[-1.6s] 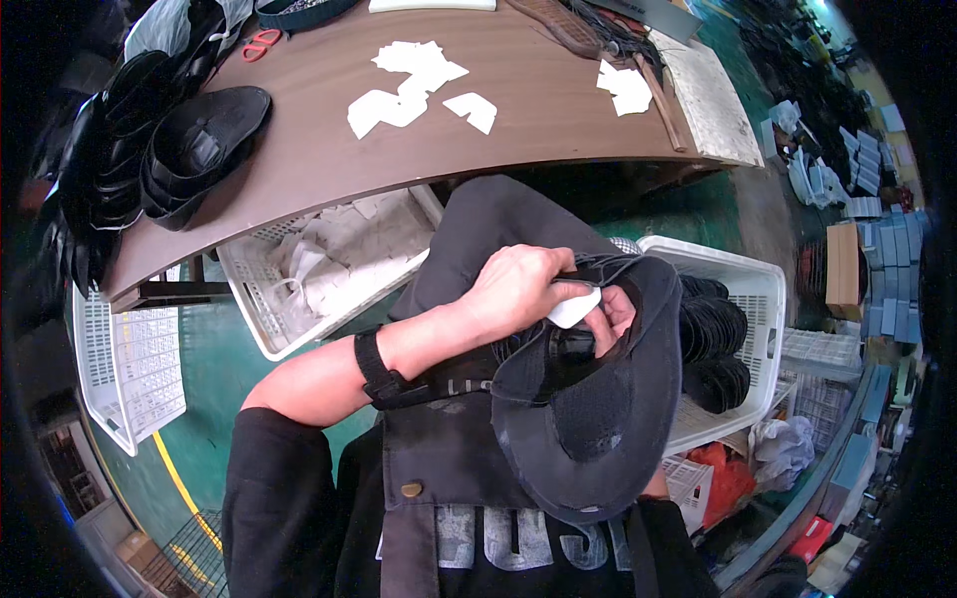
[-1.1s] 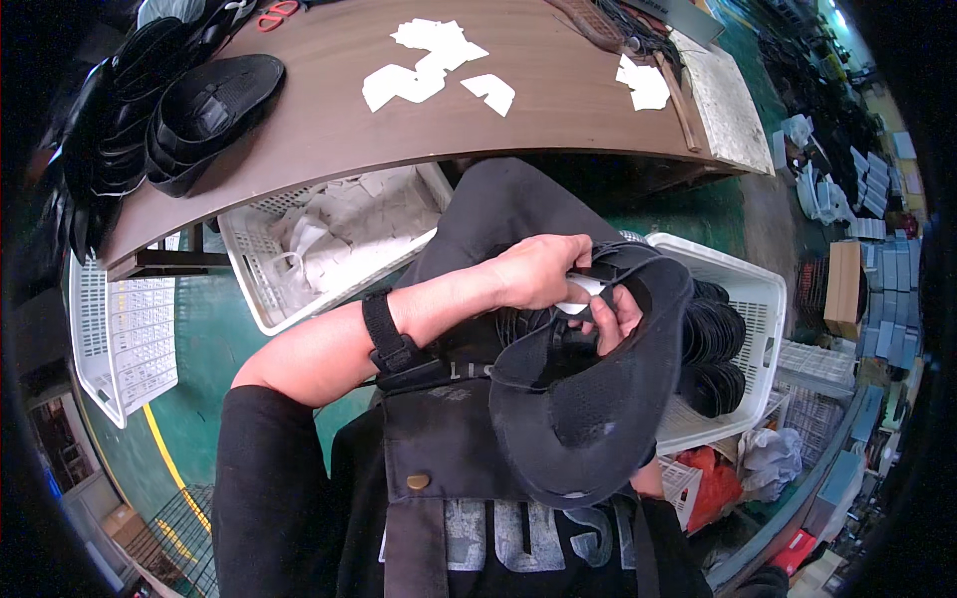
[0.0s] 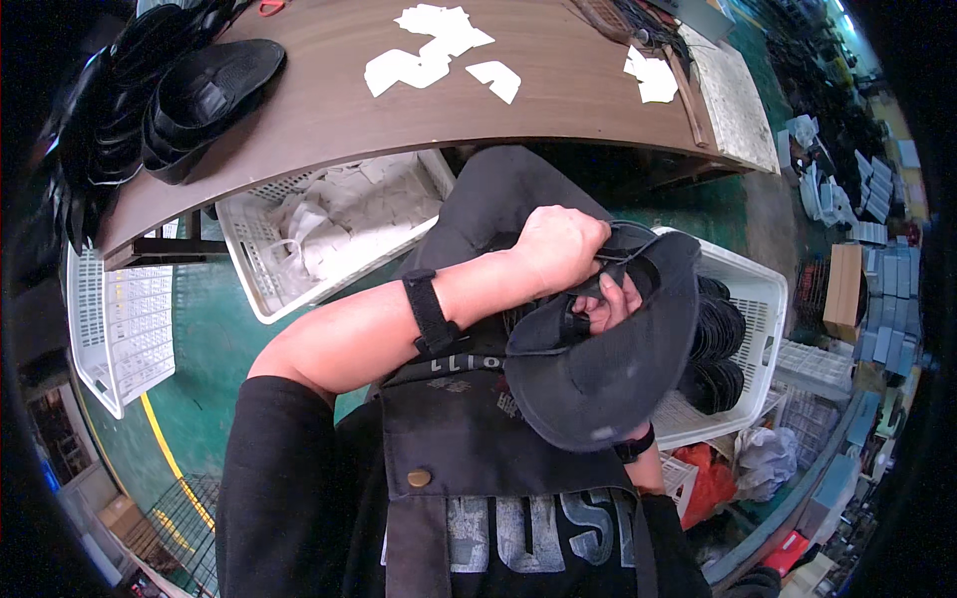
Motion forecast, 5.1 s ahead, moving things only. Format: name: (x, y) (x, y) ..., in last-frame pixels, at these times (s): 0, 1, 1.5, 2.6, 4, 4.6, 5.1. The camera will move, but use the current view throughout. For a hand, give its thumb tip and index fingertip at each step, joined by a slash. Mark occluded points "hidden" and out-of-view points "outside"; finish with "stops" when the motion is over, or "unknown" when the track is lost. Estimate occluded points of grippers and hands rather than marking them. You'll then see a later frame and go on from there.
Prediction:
black shoe upper: (610, 351) (602, 353) (621, 368) (667, 356) (225, 78) stops
black shoe upper: hidden hidden hidden hidden (684, 323) (655, 334) (648, 343)
left hand: (588, 264)/(585, 248) (583, 267)/(574, 254) (601, 268)/(579, 254) (581, 268)/(613, 244) (585, 262)/(585, 247) (599, 287)/(608, 275) (506, 149)/(506, 87)
right hand: (603, 279)/(598, 270) (616, 275)/(607, 279) (631, 282)/(628, 268) (618, 265)/(623, 249) (766, 385)/(762, 353) (625, 361)/(627, 341) (611, 284)/(621, 276)

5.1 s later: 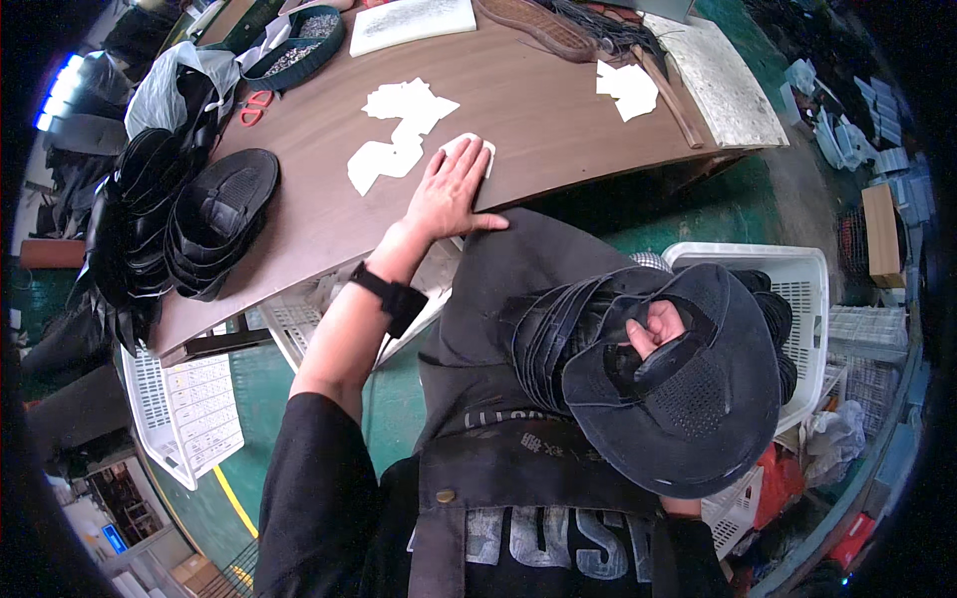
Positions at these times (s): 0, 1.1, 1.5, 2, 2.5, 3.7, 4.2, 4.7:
black shoe upper: (673, 377) (644, 435) (628, 438) (612, 447) (612, 443) (603, 471) (619, 458) (184, 222)
white reinforcement piece: (470, 151) (586, 336) (596, 327) (600, 330) (604, 334) (602, 344) hidden hidden
left hand: (499, 213)/(484, 150) (589, 329)/(583, 307) (596, 339)/(593, 307) (587, 329)/(588, 303) (602, 331)/(591, 318) (587, 356)/(580, 340) (554, 372)/(577, 355) (143, 254)/(144, 233)
right hand: (627, 325)/(637, 314) (606, 338)/(617, 332) (612, 338)/(624, 329) (620, 341)/(629, 337) (617, 344)/(626, 342) (609, 361)/(612, 316) (608, 315)/(606, 287) (754, 322)/(755, 307)

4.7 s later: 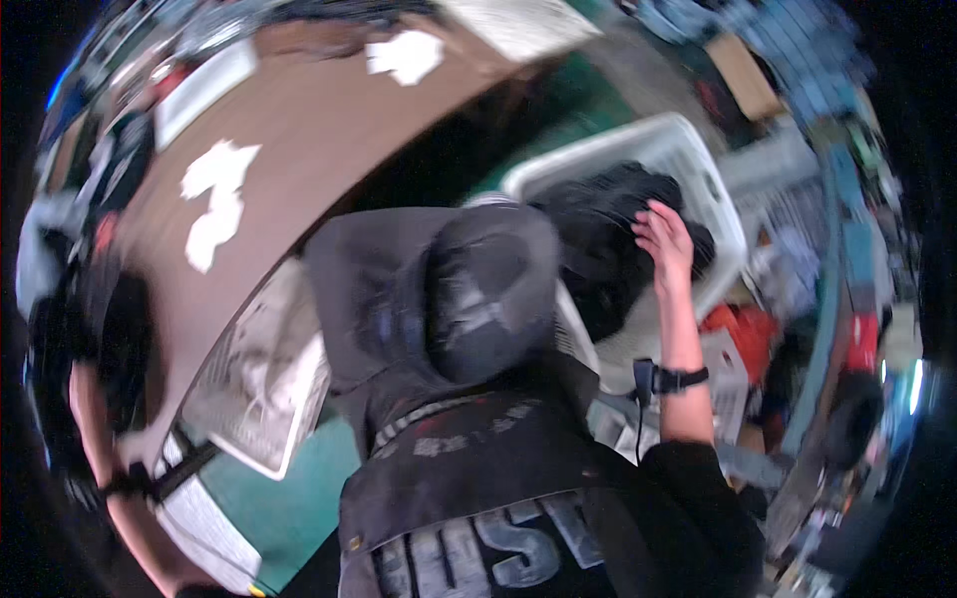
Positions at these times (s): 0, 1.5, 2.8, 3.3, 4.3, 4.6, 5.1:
black shoe upper: (112, 336) (130, 294) stops
black shoe upper: (486, 292) (597, 321) (605, 299) (577, 302) (567, 318) (569, 345) (576, 330)
white reinforcement piece: hidden hidden (308, 238) (383, 281) (425, 306) (448, 299) (442, 317)
white reinforcement piece: hidden (239, 206) (288, 206) stops
left hand: (89, 378)/(83, 359) (441, 307)/(445, 311) (300, 262)/(300, 231) (357, 288)/(356, 276) (436, 305)/(426, 302) (457, 298)/(423, 297) (455, 304)/(434, 298)
right hand: (653, 217)/(650, 204) (433, 196)/(415, 201) (498, 277)/(504, 270) (484, 274)/(486, 274) (472, 293)/(480, 288) (476, 297)/(485, 290) (471, 325)/(475, 319)

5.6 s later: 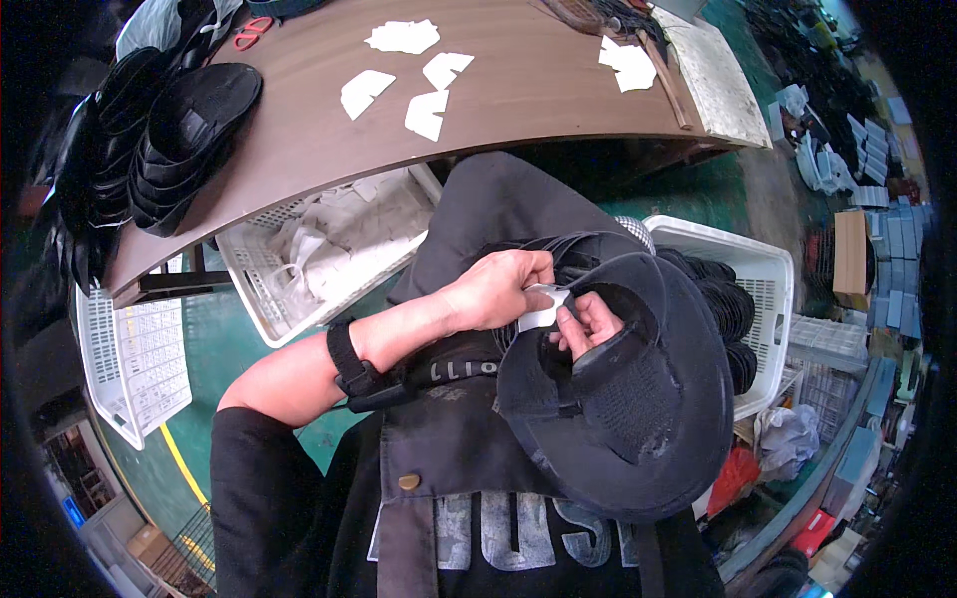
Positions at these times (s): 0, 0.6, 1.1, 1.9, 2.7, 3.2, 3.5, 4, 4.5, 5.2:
black shoe upper: (619, 381) (641, 396) (631, 393) (631, 402) (642, 401) (346, 7) (210, 105) stops
black shoe upper: hidden hidden hidden hidden hidden (595, 303) (595, 307) (652, 314) (577, 345) (631, 367)
white reinforcement piece: (541, 306) (554, 302) (562, 317) (587, 299) (592, 298) hidden hidden hidden hidden hidden
white reinforcement piece: (426, 114) (426, 114) (426, 114) (426, 114) (426, 114) (426, 114) (426, 114) (426, 114) (426, 114) (435, 132)
left hand: (546, 304)/(538, 289) (566, 303)/(551, 296) (568, 308)/(553, 297) (570, 325)/(554, 316) (572, 284)/(585, 259) (269, 118)/(275, 105) (181, 152)/(186, 149) (552, 293)/(554, 263) (552, 315)/(553, 304) (453, 163)/(424, 136)
right hand: (556, 312)/(564, 316) (571, 320)/(576, 321) (568, 328)/(578, 331) (591, 313)/(595, 315) (609, 288)/(622, 267) (663, 277)/(671, 255) (660, 312)/(673, 300) (737, 333)/(740, 301) (545, 332)/(539, 294) (609, 300)/(610, 270)

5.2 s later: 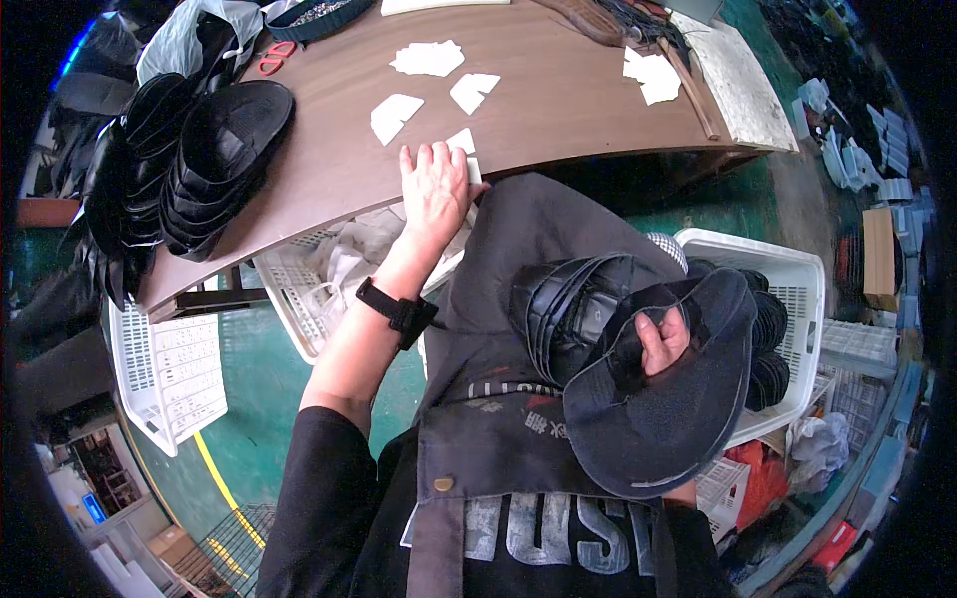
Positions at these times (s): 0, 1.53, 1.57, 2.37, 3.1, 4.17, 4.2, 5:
black shoe upper: (661, 386) (661, 365) (661, 364) (646, 362) (634, 404) (646, 430) (646, 430) (640, 422)
white reinforcement piece: (464, 155) (431, 135) stops
white reinforcement piece: (393, 117) (395, 116) (395, 116) (622, 317) (610, 313) (612, 331) (612, 331) (620, 320)
left hand: (484, 186)/(453, 160) (390, 116)/(378, 103) (389, 116)/(378, 103) (608, 307)/(593, 296) (608, 298)/(601, 286) (619, 323)/(609, 308) (619, 324)/(609, 309) (619, 325)/(606, 320)
right hand: (640, 319)/(641, 289) (643, 317)/(646, 289) (643, 317)/(646, 289) (627, 308)/(636, 313) (616, 322)/(607, 318) (626, 340)/(614, 341) (625, 340)/(613, 342) (621, 343)/(607, 334)

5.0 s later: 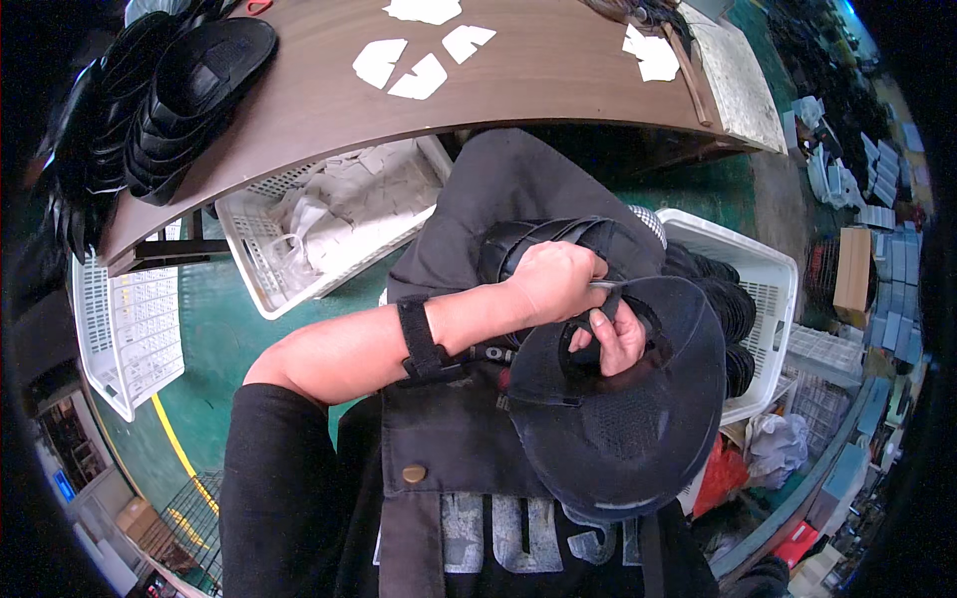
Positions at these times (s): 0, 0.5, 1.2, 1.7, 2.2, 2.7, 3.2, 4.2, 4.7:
black shoe upper: (619, 393) (593, 386) (605, 370) (611, 395) (699, 305) (217, 71) (232, 62) stops
black shoe upper: hidden hidden hidden hidden hidden (599, 278) (650, 302) (635, 344) (648, 342)
white reinforcement piece: (467, 42) (467, 42) (467, 42) (467, 42) (467, 42) (467, 42) (467, 42) (467, 42) (503, 101)
left hand: (598, 292)/(585, 286) (579, 309)/(583, 289) (606, 308)/(590, 296) (608, 284)/(596, 275) (551, 243)/(563, 227) (186, 122)/(185, 125) (580, 284)/(584, 245) (579, 230)/(576, 228) (503, 141)/(508, 99)
right hand: (600, 310)/(584, 300) (588, 310)/(577, 302) (633, 296)/(627, 271) (625, 294)/(631, 271) (664, 266)/(641, 234) (655, 306)/(658, 298) (750, 325)/(753, 305) (586, 284)/(588, 259) (604, 283)/(607, 257)

